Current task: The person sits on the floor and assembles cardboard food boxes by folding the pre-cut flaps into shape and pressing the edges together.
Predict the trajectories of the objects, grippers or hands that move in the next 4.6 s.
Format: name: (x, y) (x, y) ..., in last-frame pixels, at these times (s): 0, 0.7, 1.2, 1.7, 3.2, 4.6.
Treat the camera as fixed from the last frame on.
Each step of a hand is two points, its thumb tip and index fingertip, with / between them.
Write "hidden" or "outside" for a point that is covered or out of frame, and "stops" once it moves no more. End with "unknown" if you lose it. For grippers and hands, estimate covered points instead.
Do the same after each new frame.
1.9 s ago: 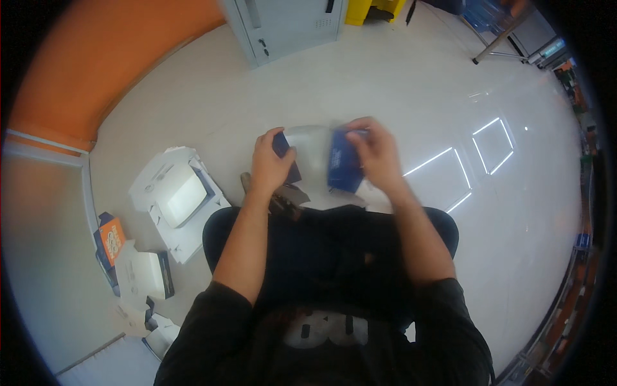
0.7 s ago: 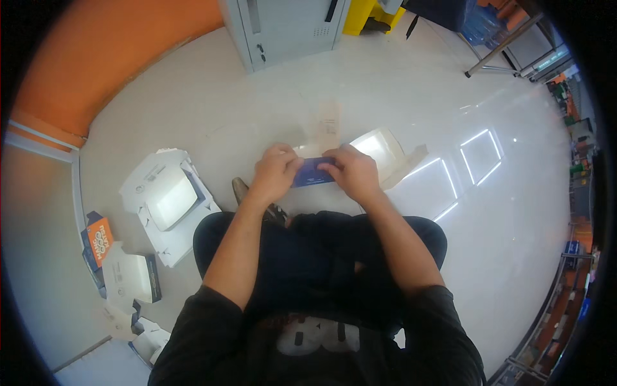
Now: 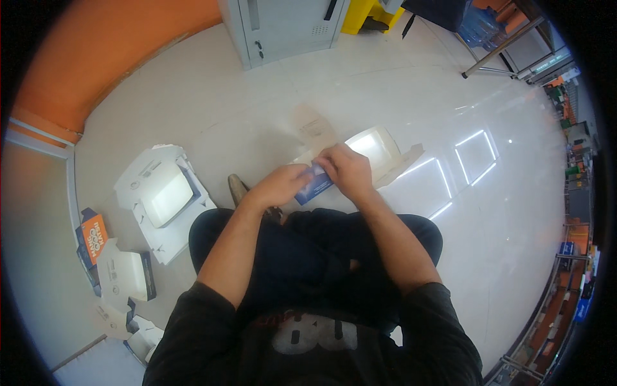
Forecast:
blue and white cardboard food box: (312, 168) (305, 165) (306, 151) (395, 107) (340, 140) (353, 127)
blue and white cardboard food box: (376, 153) (376, 153) (376, 153) (376, 153) (315, 148) (326, 128)
left hand: (311, 175)/(310, 179) (302, 175)/(301, 171) (305, 168)/(303, 161) (330, 166)/(336, 141) (293, 138)/(305, 151) (304, 125)/(328, 134)
right hand: (320, 158)/(327, 154) (321, 171)/(313, 164) (314, 173)/(312, 162) (399, 137)/(402, 134) (337, 171)/(336, 166) (338, 156)/(340, 148)

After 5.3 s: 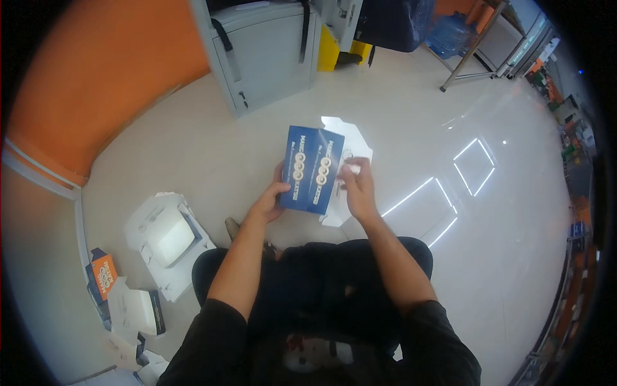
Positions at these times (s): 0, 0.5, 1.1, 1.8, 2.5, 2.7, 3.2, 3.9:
blue and white cardboard food box: (328, 172) (318, 203) (315, 208) (315, 210) (314, 209) (321, 195) (316, 199) (319, 179)
blue and white cardboard food box: (300, 168) (297, 193) (295, 208) (296, 216) (295, 217) (303, 193) (294, 204) (301, 179)
left hand: (287, 185)/(288, 160) (296, 193)/(299, 186) (304, 193)/(300, 166) (304, 187)/(302, 170) (306, 188)/(302, 170) (313, 190)/(306, 167) (306, 179)/(292, 162) (280, 169)/(281, 176)
right hand: (341, 171)/(347, 158) (332, 192)/(323, 167) (332, 187)/(318, 174) (328, 189)/(314, 178) (325, 185)/(316, 171) (340, 177)/(338, 165) (337, 169)/(341, 151) (319, 193)/(317, 192)

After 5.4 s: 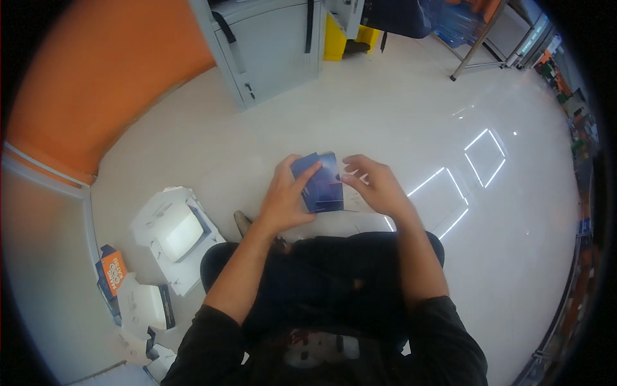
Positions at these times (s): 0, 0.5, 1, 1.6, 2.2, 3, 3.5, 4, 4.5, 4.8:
blue and white cardboard food box: (328, 181) (325, 173) (326, 170) (320, 159) (321, 168) (315, 177) (303, 180) (305, 185) (308, 191) (307, 192)
blue and white cardboard food box: (309, 181) (309, 170) (309, 168) (301, 160) (306, 166) (313, 198) (319, 182) (320, 190) (320, 195) (321, 196)
left hand: (312, 215)/(320, 164) (316, 205)/(317, 171) (317, 203)/(318, 173) (313, 199)/(318, 169) (313, 205)/(321, 169) (304, 182)/(291, 170) (304, 188)/(306, 195) (299, 184)/(307, 187) (301, 187)/(310, 190) (302, 189)/(309, 191)
right hand: (343, 178)/(346, 163) (331, 188)/(338, 181) (334, 185)/(341, 178) (338, 183)/(337, 176) (335, 185)/(338, 176) (331, 185)/(324, 175) (315, 183)/(327, 163) (305, 190)/(323, 160) (313, 193)/(322, 168) (317, 191)/(323, 167)

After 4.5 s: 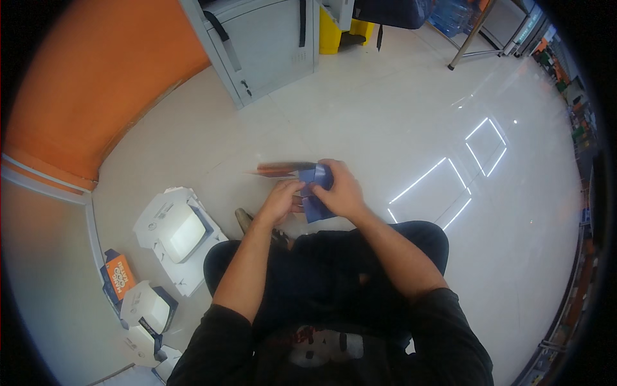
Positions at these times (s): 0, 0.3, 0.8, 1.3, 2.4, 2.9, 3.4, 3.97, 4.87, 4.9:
blue and white cardboard food box: (308, 185) (308, 186) (308, 186) (310, 186) (312, 182) (315, 179) (300, 173) (261, 209) (227, 193) (227, 193)
blue and white cardboard food box: (321, 189) (321, 190) (323, 190) (322, 189) (325, 185) (327, 179) (314, 178) (276, 213) (227, 204) (227, 204)
left hand: (302, 182)/(310, 184) (303, 184)/(310, 185) (304, 180)/(311, 186) (308, 182)/(312, 190) (310, 182)/(317, 183) (313, 184)/(318, 177) (287, 164)/(295, 166) (232, 184)/(246, 176) (223, 239)/(212, 225) (226, 234)/(215, 221)
right hand: (313, 187)/(321, 162) (317, 185)/(322, 161) (319, 183)/(321, 162) (318, 184)/(322, 163) (317, 179)/(325, 161) (319, 176)/(327, 154) (330, 166)/(330, 148) (283, 269)/(299, 190) (265, 243)/(285, 218) (265, 244)/(283, 217)

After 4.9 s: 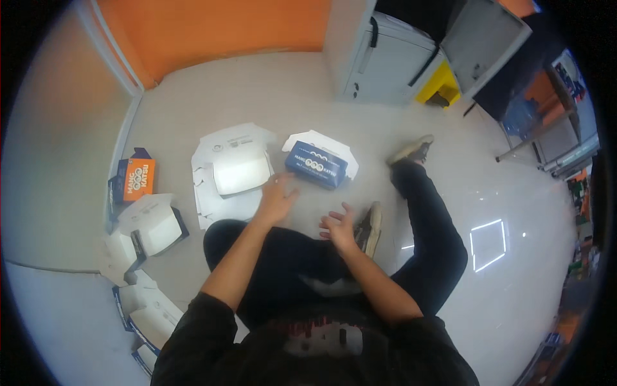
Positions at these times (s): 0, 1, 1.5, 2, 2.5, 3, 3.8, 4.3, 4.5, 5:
blue and white cardboard food box: (319, 158) (319, 168) (302, 172) (302, 172) (302, 172) (321, 170) (320, 172) (321, 168) stops
blue and white cardboard food box: (314, 167) (309, 169) (296, 173) (296, 173) (296, 173) (311, 170) (308, 171) (310, 167) stops
blue and white cardboard food box: (240, 168) (240, 168) (242, 167) (254, 143) (341, 156) (363, 168) (337, 176) (336, 172) stops
left hand: (296, 191)/(291, 175) (321, 181)/(314, 160) (264, 190)/(266, 181) (269, 165)/(277, 157) (343, 205)/(349, 205) (324, 187)/(321, 166) (298, 167)/(293, 160) (310, 174)/(301, 170) (315, 180)/(302, 167) (316, 179)/(304, 166)
right hand: (321, 218)/(341, 205) (335, 195)/(330, 194) (350, 210)/(353, 199) (354, 216)/(361, 203) (353, 206)/(352, 196) (363, 196)/(365, 194) (340, 201)/(355, 179) (329, 205)/(333, 178) stops

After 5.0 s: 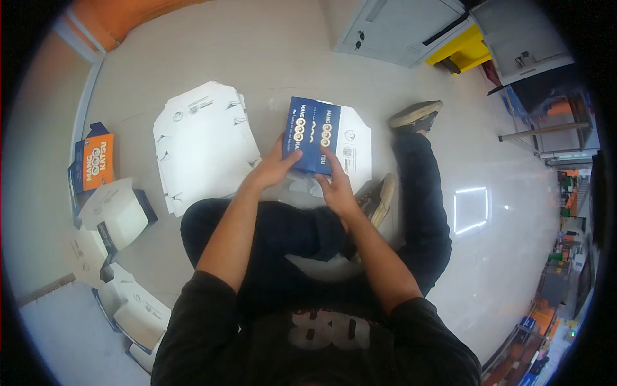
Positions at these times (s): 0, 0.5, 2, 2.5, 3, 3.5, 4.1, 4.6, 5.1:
blue and white cardboard food box: (313, 136) (312, 135) (312, 135) (309, 135) (322, 143) (322, 144) (317, 142) (337, 132) (322, 149)
blue and white cardboard food box: (298, 133) (298, 131) (296, 130) (294, 131) (306, 142) (307, 143) (302, 141) (321, 128) (304, 148)
blue and white cardboard food box: (330, 138) (329, 140) (327, 140) (324, 139) (336, 146) (336, 146) (331, 142) (351, 138) (339, 151)
left hand: (304, 149)/(288, 130) (295, 144)/(283, 131) (295, 148)/(283, 133) (293, 150)/(280, 133) (313, 162)/(290, 122) (313, 163)/(294, 125) (293, 144)/(285, 143) (308, 168)/(299, 125) (315, 188)/(294, 116)
right hand: (317, 176)/(323, 148) (321, 186)/(333, 147) (314, 181)/(320, 179) (309, 192)/(313, 163) (336, 127)/(333, 112) (331, 118)/(331, 115) (341, 181)/(326, 163) (346, 146)/(336, 122) (336, 155)/(332, 127)

